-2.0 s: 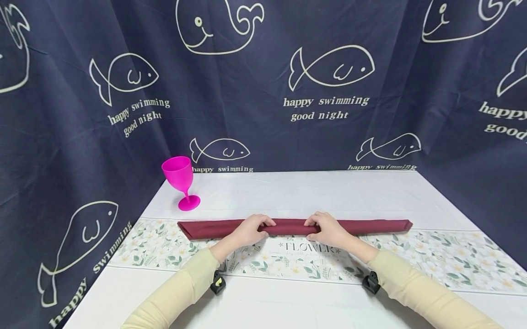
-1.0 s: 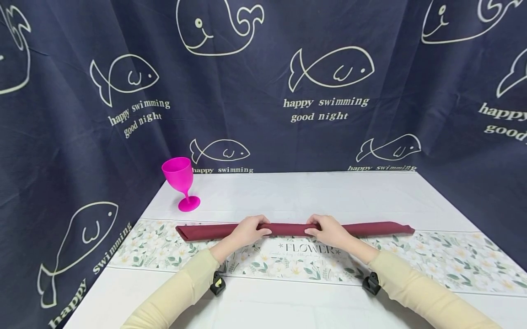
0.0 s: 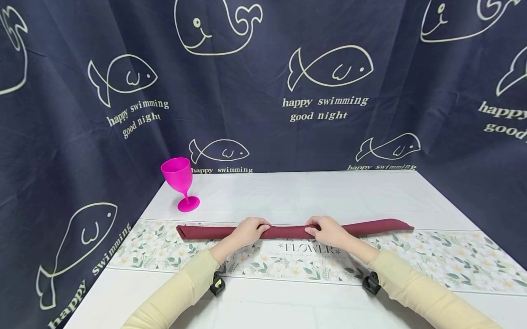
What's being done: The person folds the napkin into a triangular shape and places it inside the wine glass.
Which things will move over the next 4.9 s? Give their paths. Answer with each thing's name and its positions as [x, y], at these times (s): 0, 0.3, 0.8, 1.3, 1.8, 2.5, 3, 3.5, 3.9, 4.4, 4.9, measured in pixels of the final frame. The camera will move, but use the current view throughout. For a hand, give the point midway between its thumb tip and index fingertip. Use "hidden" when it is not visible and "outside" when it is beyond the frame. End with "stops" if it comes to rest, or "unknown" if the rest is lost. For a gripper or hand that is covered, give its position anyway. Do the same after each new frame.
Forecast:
dark red cloth napkin: [288, 232] [288, 232] [288, 233] [287, 233] [286, 233] [286, 235] [286, 217] [287, 192] [291, 173] [296, 158] [302, 155]
left hand: [275, 227] [275, 228] [275, 228] [274, 228] [274, 230] [274, 232] [273, 212] [272, 186] [274, 177] stops
right hand: [310, 230] [311, 230] [311, 229] [308, 228] [299, 230] [302, 239] [304, 226] [304, 199] [306, 177] [309, 161] [311, 155]

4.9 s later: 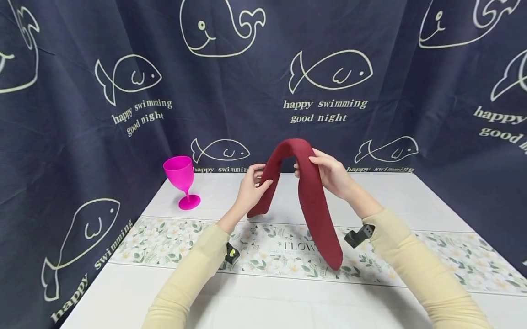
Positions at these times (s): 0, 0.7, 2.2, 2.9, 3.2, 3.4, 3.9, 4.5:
dark red cloth napkin: [302, 155] [309, 165] [300, 174] [295, 178] [297, 180] [299, 182] [300, 181] [303, 171]
left hand: [273, 174] [291, 182] [305, 177] [300, 180] [302, 183] [306, 185] [306, 184] [304, 171]
right hand: [310, 155] [314, 146] [306, 139] [311, 136] [310, 137] [310, 136] [309, 137] [308, 124]

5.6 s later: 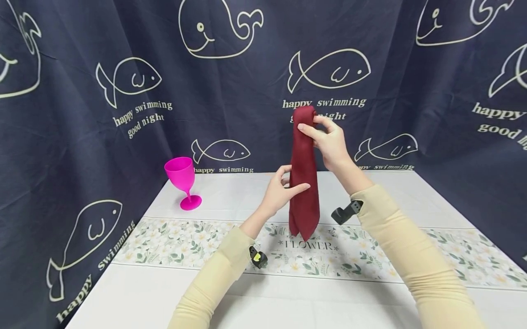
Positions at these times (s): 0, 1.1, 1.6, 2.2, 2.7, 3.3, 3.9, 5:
right hand: [308, 122] [310, 114] [308, 115] [308, 117] [311, 117] [314, 116] [304, 146] [301, 164]

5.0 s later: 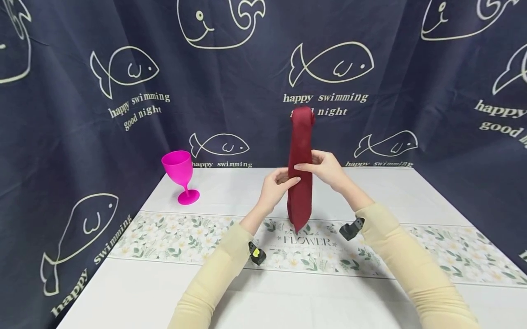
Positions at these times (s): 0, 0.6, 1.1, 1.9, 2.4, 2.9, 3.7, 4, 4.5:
dark red cloth napkin: [300, 169] [308, 163] [316, 163] [326, 161] [330, 160] stops
pink plastic wine glass: [180, 174] [180, 174] [180, 174] [180, 174] [180, 174] [180, 174] [181, 174] [185, 175] [203, 175]
left hand: [302, 174] [283, 171] [248, 167] [188, 172] [173, 172] [174, 169] [180, 169] [185, 170] [202, 170]
right hand: [302, 160] [311, 154] [319, 154] [329, 151] [333, 150] [336, 152] stops

